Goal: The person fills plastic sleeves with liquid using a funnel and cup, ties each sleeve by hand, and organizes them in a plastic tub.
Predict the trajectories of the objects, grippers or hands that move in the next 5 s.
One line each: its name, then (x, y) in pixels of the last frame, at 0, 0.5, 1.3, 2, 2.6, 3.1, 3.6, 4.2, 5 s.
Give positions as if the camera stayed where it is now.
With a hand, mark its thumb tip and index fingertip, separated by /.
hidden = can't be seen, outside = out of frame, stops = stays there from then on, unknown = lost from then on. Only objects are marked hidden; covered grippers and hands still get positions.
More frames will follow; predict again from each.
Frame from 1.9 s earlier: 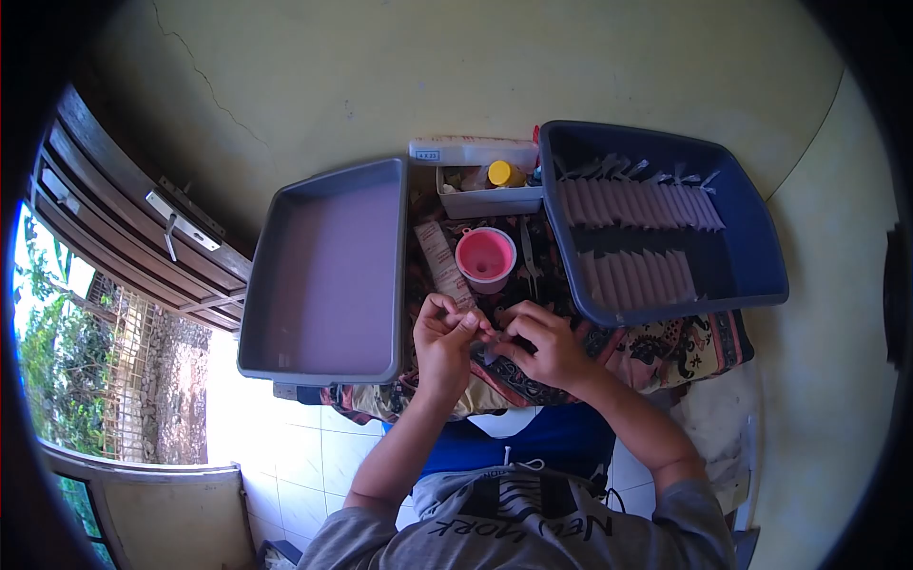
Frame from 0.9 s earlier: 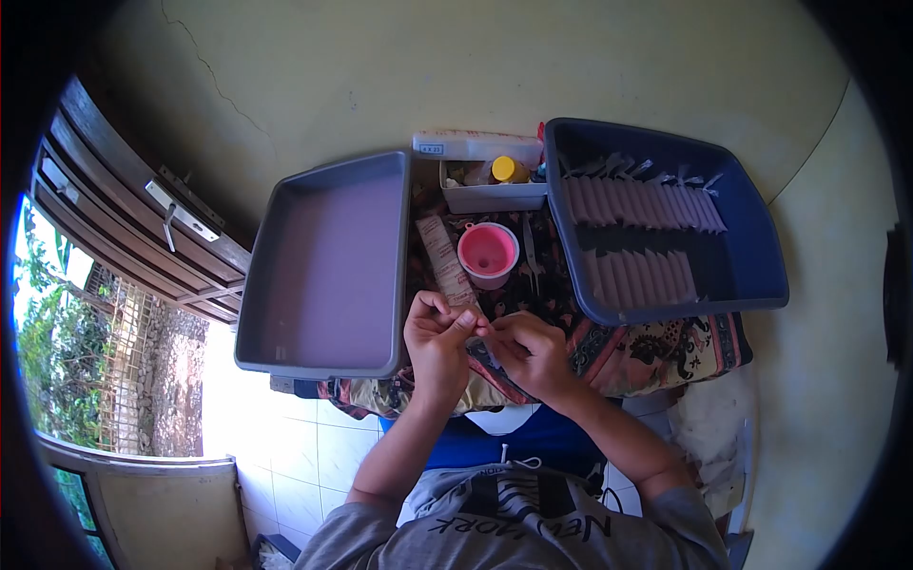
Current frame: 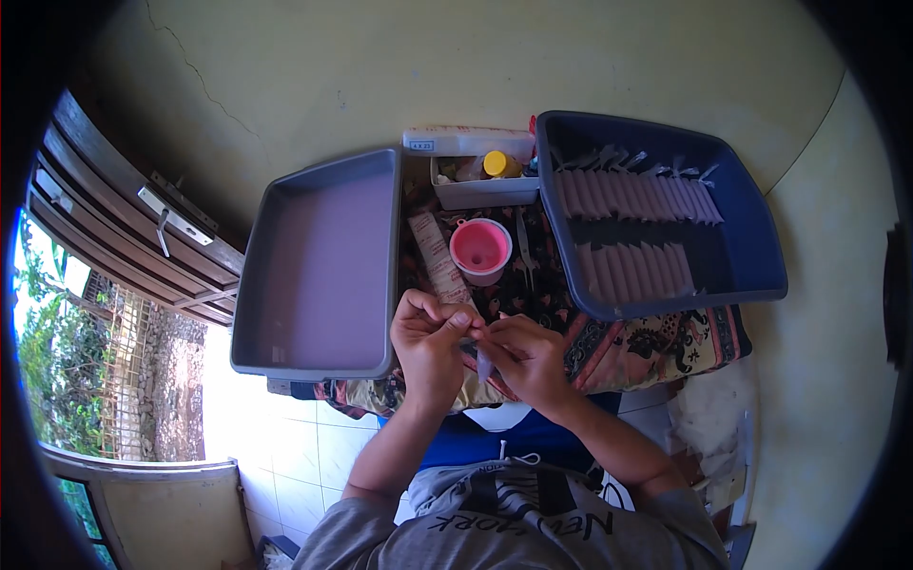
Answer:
tied sleeve of purple liquid: (485, 363) (494, 373) (549, 336) (611, 295) (737, 275) (746, 203) (718, 193) (710, 191) (712, 189)
left hand: (465, 309)/(437, 310) (447, 307)/(415, 308) (480, 310)/(471, 287) (566, 271)/(570, 261) (719, 250)/(709, 248) (728, 238)/(717, 221) (706, 226)/(713, 204) stops
right hand: (485, 342)/(490, 338) (486, 356)/(490, 351) (539, 327)/(545, 294) (648, 309)/(648, 291) (738, 292)/(754, 271) (751, 208)/(754, 200) (720, 203)/(719, 190) stops

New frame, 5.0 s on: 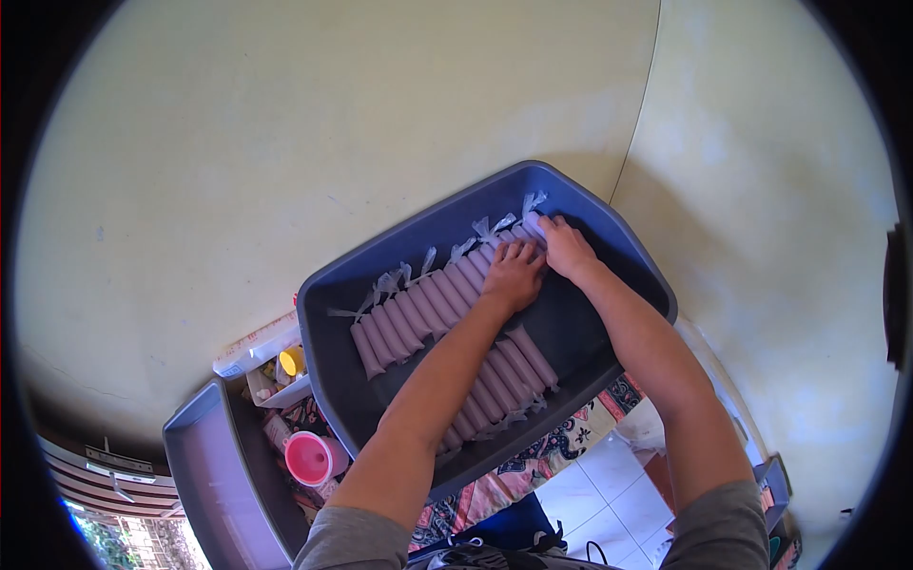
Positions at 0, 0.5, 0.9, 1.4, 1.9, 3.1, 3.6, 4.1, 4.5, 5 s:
tied sleeve of purple liquid: (538, 229) (541, 227) (541, 227) (539, 226) (540, 226) (538, 232) (551, 243) (511, 301) (556, 322) (551, 351)
right hand: (550, 243)/(542, 219) (552, 241)/(554, 230) (550, 244)/(552, 232) (546, 247)/(541, 222) (548, 245)/(546, 230) (551, 235)/(550, 219) (549, 228)/(546, 206) (501, 287)/(505, 255) (546, 312)/(537, 295) (546, 340)/(532, 322)

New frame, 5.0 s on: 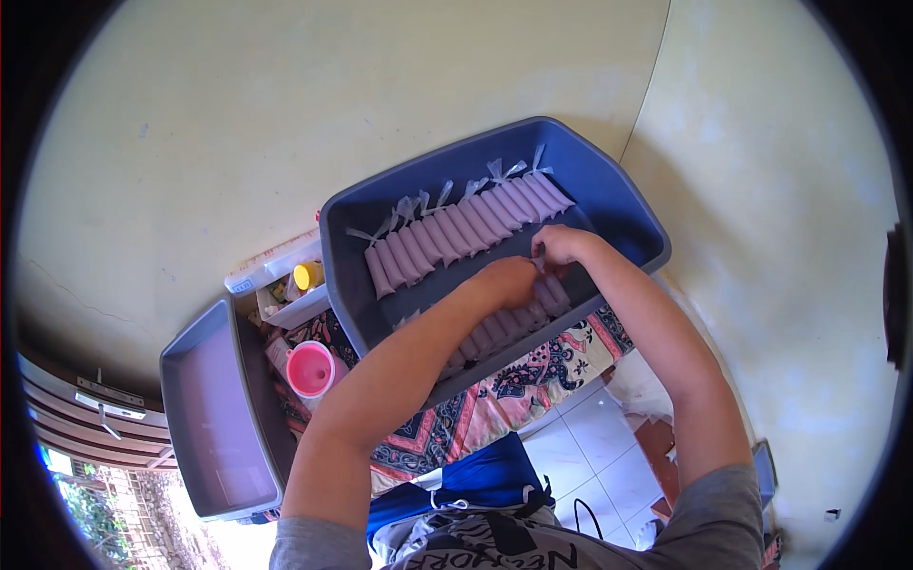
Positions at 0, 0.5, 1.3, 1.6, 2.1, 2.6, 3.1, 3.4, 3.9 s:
tied sleeve of purple liquid: (553, 285) (552, 286) (512, 304) stops
left hand: (528, 295)/(533, 282) (506, 282)/(505, 272) (377, 371)/(376, 350) (322, 446)/(323, 438) (328, 456)/(316, 441) (329, 444)/(329, 430) (321, 449)/(313, 433) stops
right hand: (549, 273)/(536, 257) (545, 276)/(523, 258) (493, 295)/(489, 268) (378, 447)/(378, 442) (352, 435)/(349, 429) (349, 432)/(342, 423) (342, 430)/(333, 424) (333, 430)/(331, 425) (331, 425)/(329, 419)

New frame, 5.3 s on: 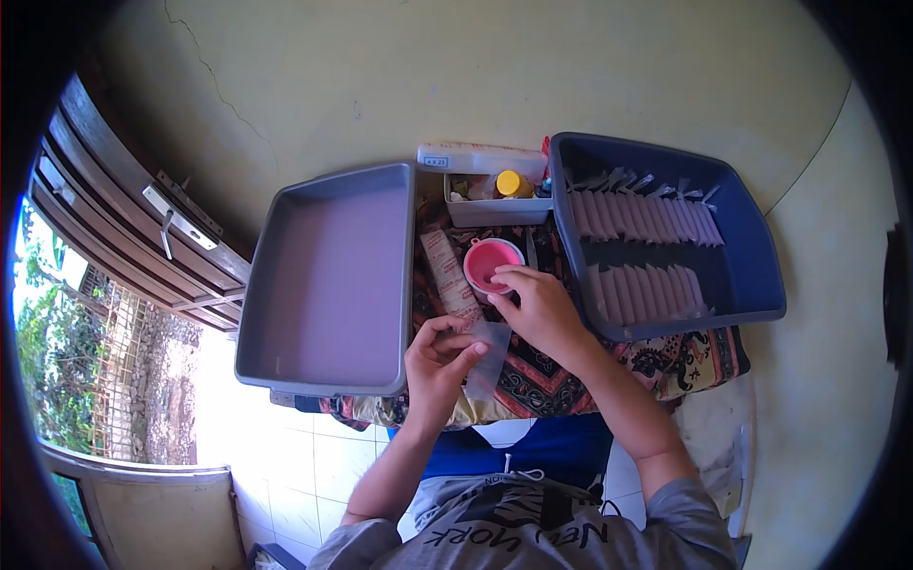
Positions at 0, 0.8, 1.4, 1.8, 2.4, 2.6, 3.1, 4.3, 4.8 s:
pink funnel: (492, 265) (498, 251) (542, 244) (540, 258) (530, 271) (524, 277) (503, 289) (489, 346) (496, 307)
translucent plastic cup: (488, 291) (488, 291) (488, 291) (488, 291) (488, 291) (488, 291) (488, 291) (496, 259) (518, 233)
open clear plastic sleeve: (485, 359) (491, 358) (494, 354) (496, 351) (495, 357) (496, 358) (495, 367) (492, 392) (498, 373)
left hand: (481, 346)/(464, 322) (485, 344)/(460, 327) (491, 318)/(467, 303) (494, 320)/(473, 304) (499, 323)/(481, 303) (497, 322)/(486, 304) (505, 331)/(484, 301) (491, 381)/(477, 348) (503, 348)/(487, 312)
right hand: (494, 292)/(497, 277) (498, 275)/(499, 268) (573, 262)/(567, 256) (572, 272)/(566, 267) (559, 295)/(558, 286) (551, 304)/(549, 291) (529, 317)/(525, 305) (521, 271)/(520, 293) (556, 255)/(574, 285)

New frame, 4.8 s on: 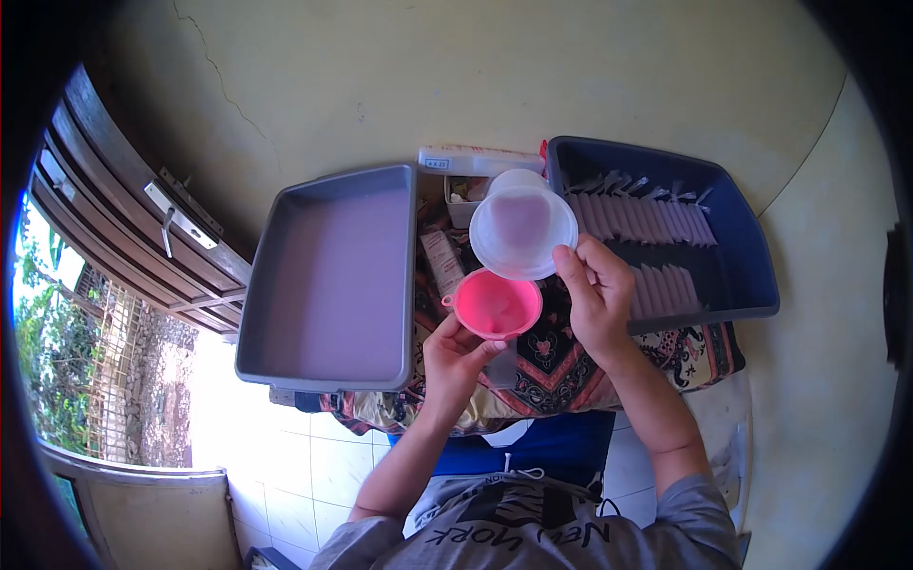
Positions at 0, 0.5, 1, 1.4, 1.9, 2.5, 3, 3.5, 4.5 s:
pink funnel: (496, 304) (512, 291) (512, 293) (512, 294) (506, 301) (368, 341) (287, 322) (293, 308) (304, 318)
translucent plastic cup: (522, 228) (534, 214) (531, 207) (533, 206) (550, 212) (461, 243) (359, 282) (357, 280) (350, 274)
open clear plastic sleeve: (501, 366) (514, 350) (516, 347) (513, 351) (508, 355) (414, 397) (341, 388) (346, 394) (345, 386)
left hand: (505, 341)/(489, 307) (517, 330)/(504, 295) (517, 327)/(500, 292) (516, 328)/(500, 295) (511, 334)/(493, 299) (399, 376)/(376, 347) (318, 355)/(297, 333) (321, 340)/(305, 321) (330, 350)/(309, 326)
right hand: (558, 249)/(575, 277) (567, 245)/(579, 267) (563, 255)/(577, 267) (562, 261)/(578, 269) (569, 277)/(582, 279) (507, 250)/(524, 282) (382, 289)/(391, 286) (381, 290)/(387, 286) (382, 253)/(392, 271)

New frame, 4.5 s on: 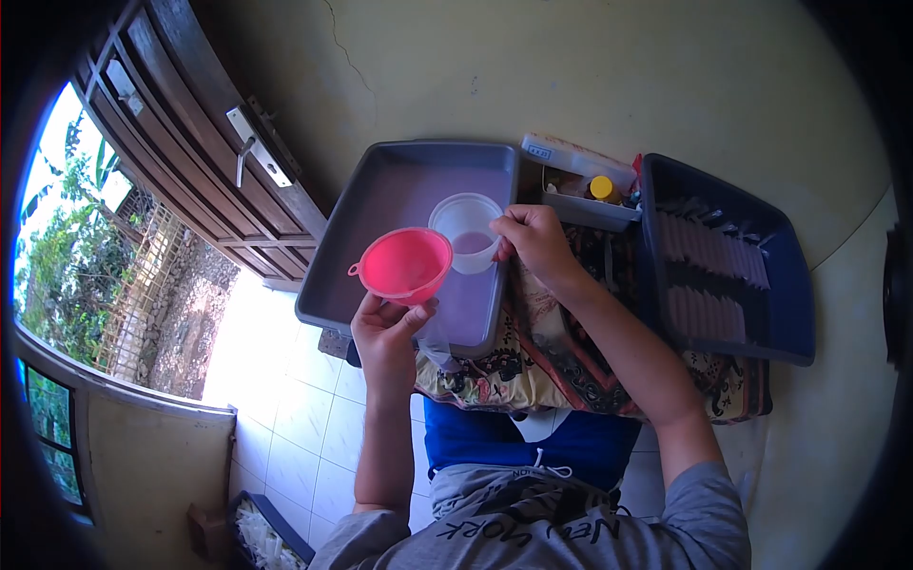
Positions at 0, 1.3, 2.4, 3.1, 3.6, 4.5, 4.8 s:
pink funnel: (405, 266) (410, 265) (398, 265) (391, 264) (384, 262) (390, 260) (392, 261)
right hand: (493, 222)/(499, 241) (469, 248)/(466, 243) (480, 226)/(478, 219) (491, 217)/(489, 208) (496, 219)/(494, 209) stops

